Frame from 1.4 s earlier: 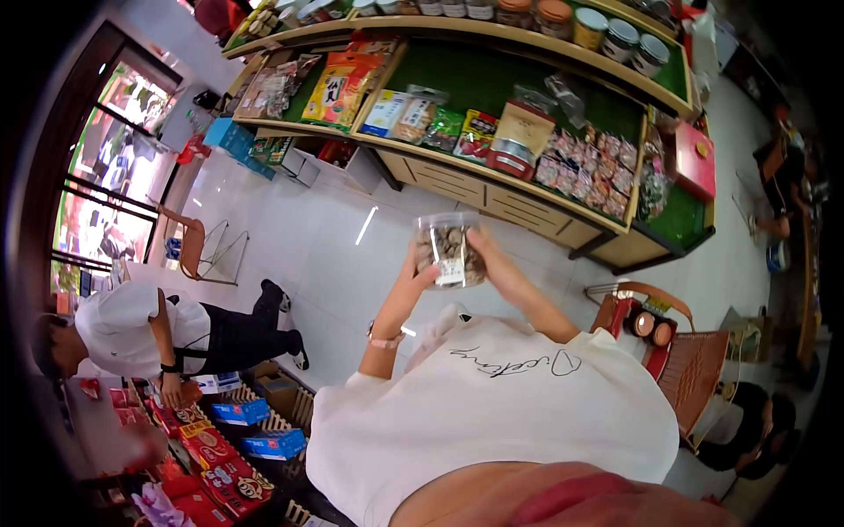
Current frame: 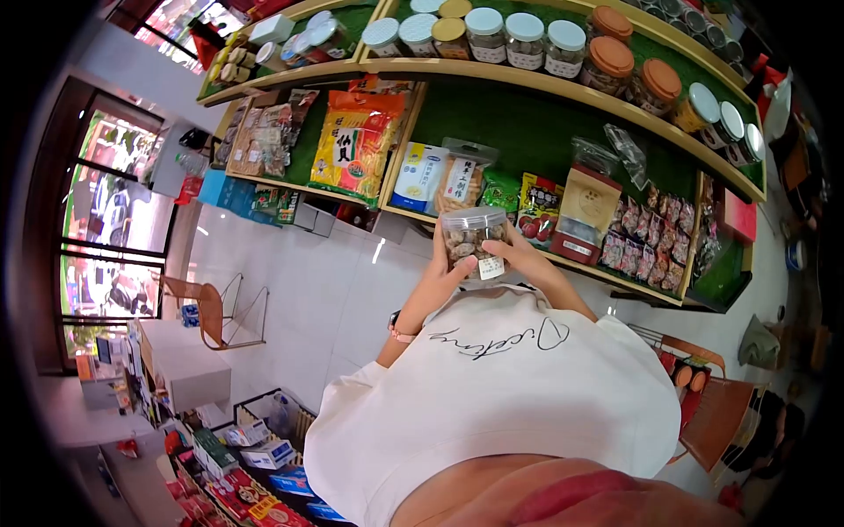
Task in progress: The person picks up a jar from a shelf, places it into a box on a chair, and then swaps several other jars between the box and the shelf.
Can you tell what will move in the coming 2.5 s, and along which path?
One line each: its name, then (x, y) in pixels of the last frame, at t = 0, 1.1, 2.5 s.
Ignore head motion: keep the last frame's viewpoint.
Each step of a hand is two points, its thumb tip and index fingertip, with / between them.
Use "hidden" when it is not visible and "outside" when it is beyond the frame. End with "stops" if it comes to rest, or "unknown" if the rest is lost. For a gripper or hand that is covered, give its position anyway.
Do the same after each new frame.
clear jar of brown dried snacks with silver lid: (475, 244) (443, 181) (383, 36)
left hand: (472, 258)/(447, 216) (451, 201)/(435, 152) (404, 13)/outside
right hand: (482, 245)/(485, 215) (441, 218)/(475, 151) (381, 31)/(413, 1)

